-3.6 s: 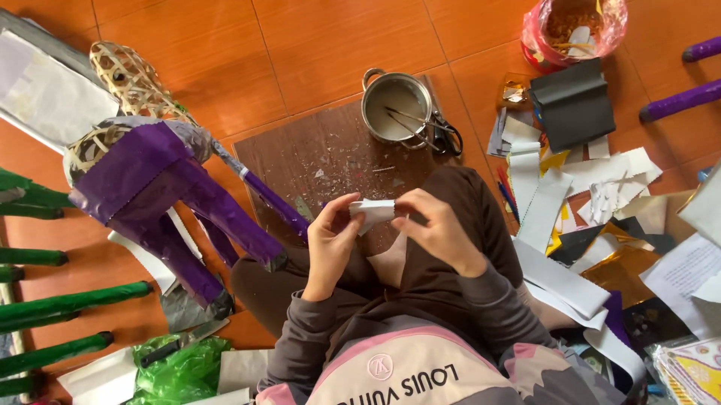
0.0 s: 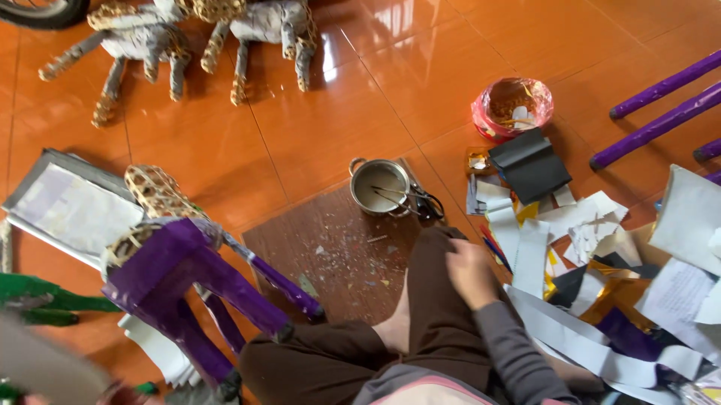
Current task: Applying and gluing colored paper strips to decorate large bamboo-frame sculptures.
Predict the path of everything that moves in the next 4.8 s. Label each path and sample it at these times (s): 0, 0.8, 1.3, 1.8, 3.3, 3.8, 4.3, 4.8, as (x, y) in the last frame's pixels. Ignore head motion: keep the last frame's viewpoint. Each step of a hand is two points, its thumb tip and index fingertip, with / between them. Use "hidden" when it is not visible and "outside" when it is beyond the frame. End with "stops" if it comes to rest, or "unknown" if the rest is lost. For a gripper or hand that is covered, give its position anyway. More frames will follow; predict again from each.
black-handled pinking shears: (424, 200) (424, 200) (414, 181) (454, 169) (386, 272) (393, 227) (355, 330) (386, 283)
stack of white-backed purple paper strips: hidden (345, 289) (346, 281) (339, 276) (348, 279) (373, 287) (359, 277) (348, 277)
right hand: (451, 257)/(454, 244) (373, 319)/(358, 288) (419, 190)/(419, 178) (454, 188)/(459, 164) (417, 285)/(388, 282) (387, 256)/(384, 221) (382, 319)/(356, 314) (410, 322)/(385, 289)

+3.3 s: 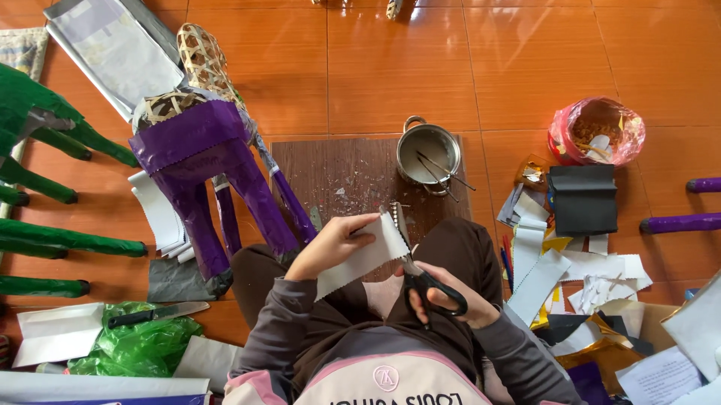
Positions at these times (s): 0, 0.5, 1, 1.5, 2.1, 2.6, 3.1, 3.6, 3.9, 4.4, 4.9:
black-handled pinking shears: (412, 270) (432, 227) (359, 312) (406, 280) (413, 275) (408, 264) (495, 202) (499, 220) stops
thin wooden glue brush: hidden hidden hidden hidden hidden hidden hidden (432, 174) (433, 178) (435, 185) (416, 199)
stack of white-backed purple paper strips: (360, 256) (386, 277) (380, 263) (360, 253) (371, 252) (368, 251) (340, 272) (363, 280) (380, 248) (391, 239) (383, 233)
left hand: (372, 237)/(379, 214) (384, 252)/(387, 228) (362, 227)/(385, 230) (363, 220)/(371, 218) (375, 245)/(383, 242) (365, 253)/(373, 250) (338, 252)/(350, 260) (362, 262)/(367, 265) (363, 277)/(359, 263) (367, 267)/(363, 253) (354, 261)/(355, 259)
right hand: (432, 293)/(397, 276) (405, 250)/(415, 215) (376, 307)/(356, 293) (407, 323)/(390, 280) (443, 306)/(393, 282) (420, 277)/(402, 264) (493, 211)/(498, 199) (366, 244)/(354, 237) (399, 218)/(390, 216) (446, 206)/(447, 195) (422, 227)/(418, 221)

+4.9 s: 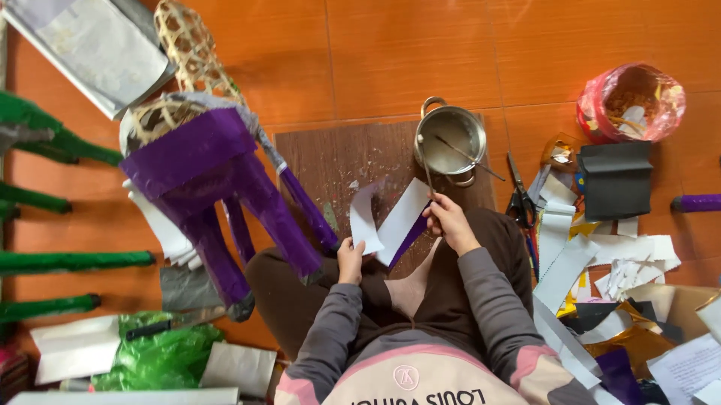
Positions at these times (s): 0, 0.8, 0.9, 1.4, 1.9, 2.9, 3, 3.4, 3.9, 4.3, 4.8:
thin wooden glue brush: (428, 174) (354, 200) (350, 199) (350, 190) (372, 179) (443, 165) (435, 162) (372, 171) (389, 270) (405, 277) (456, 159)
right hand: (434, 202)/(429, 196) (377, 216)/(370, 207) (373, 215)/(367, 206) (375, 213)/(367, 201) (395, 208)/(381, 198) (461, 184)/(455, 175) (451, 192)/(445, 184) (389, 198)/(385, 192) (415, 285)/(411, 281) (435, 278)/(429, 271) (430, 167)/(422, 163)

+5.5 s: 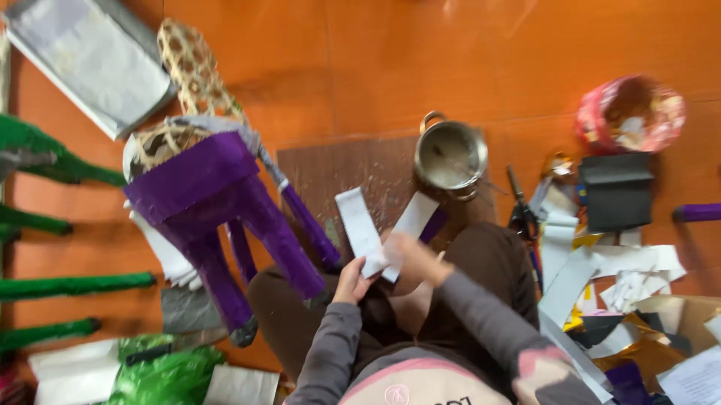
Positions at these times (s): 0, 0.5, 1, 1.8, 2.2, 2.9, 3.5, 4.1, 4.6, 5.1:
white-backed purple paper strip: (360, 231) (365, 275) (328, 330) (137, 192) (131, 193) (148, 185) (176, 169) (164, 180) stops
left hand: (364, 255)/(372, 250) (362, 273)/(354, 251) (310, 351)/(301, 351) (85, 224)/(78, 198) (90, 219)/(85, 199) (114, 227)/(127, 200) (159, 221)/(176, 207) (139, 230)/(159, 213) (145, 231)/(167, 216) (143, 232)/(170, 217)
right hand: (390, 251)/(380, 246) (385, 275)/(381, 272) (382, 223)/(373, 223) (215, 145)/(205, 122) (213, 149)/(199, 135) (223, 162)/(211, 147) (235, 163)/(224, 149) (244, 171)/(238, 167) (231, 190)/(235, 167) (230, 168)/(220, 146)

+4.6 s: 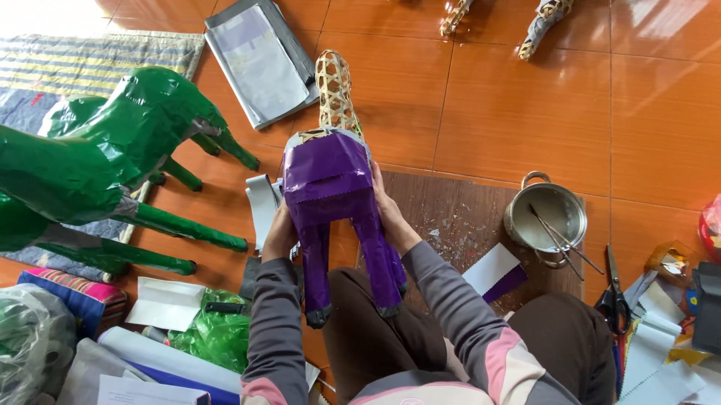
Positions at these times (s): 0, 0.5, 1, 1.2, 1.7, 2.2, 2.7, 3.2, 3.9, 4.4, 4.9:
purple-papered bamboo horse sculpture: (328, 174) (328, 174) (330, 178) (329, 177) (325, 174) (331, 155) (354, 114) (381, 152) (395, 140) (404, 146) (404, 146)
white-backed purple paper strip: (326, 159) (326, 159) (325, 161) (324, 161) (322, 157) (332, 140) (353, 96) hidden hidden hidden hidden
left hand: (287, 192)/(304, 186) (287, 193)/(306, 188) (286, 193)/(305, 188) (288, 193)/(306, 188) (284, 187)/(306, 182) (298, 217)/(321, 215) (358, 238)/(350, 209) (376, 215)/(375, 205) (368, 228)/(367, 222) (388, 248)/(383, 239) (417, 281)/(418, 282)
right hand: (372, 179)/(374, 162) (381, 161)/(374, 141) (380, 170)/(374, 146) (378, 178)/(367, 155) (378, 215)/(367, 199) (373, 259)/(372, 223) (413, 251)/(417, 206) (437, 238)/(432, 222) (417, 231)/(415, 218) (439, 297)/(450, 289) (438, 289)/(439, 289)

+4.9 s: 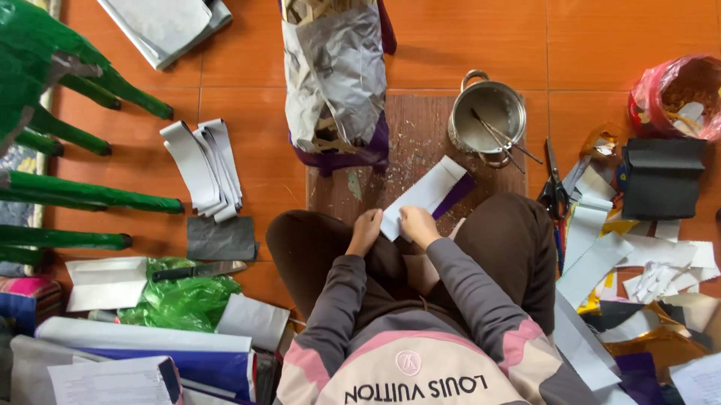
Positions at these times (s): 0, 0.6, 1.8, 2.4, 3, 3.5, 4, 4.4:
thin wooden glue brush: (500, 143) (500, 143) (500, 143) (519, 140) (448, 160) (427, 156) (437, 162) (422, 144)
white-backed purple paper strip: (421, 198) (441, 191) (427, 184) (409, 185) (419, 180) (425, 177) (420, 179) (415, 180)
left hand: (378, 209)/(380, 210) (349, 177)/(335, 163) (387, 194)/(378, 191) (397, 208)/(390, 206) (412, 206)/(416, 203) (417, 206)/(422, 202) (414, 212)/(418, 204) (413, 213)/(417, 203)
right hand: (399, 212)/(400, 212) (382, 169)/(409, 144) (418, 192)/(426, 196) (507, 159)/(504, 139) (468, 183)/(465, 172) (447, 183)/(439, 167) (455, 195)/(445, 178) (446, 180)/(432, 165)

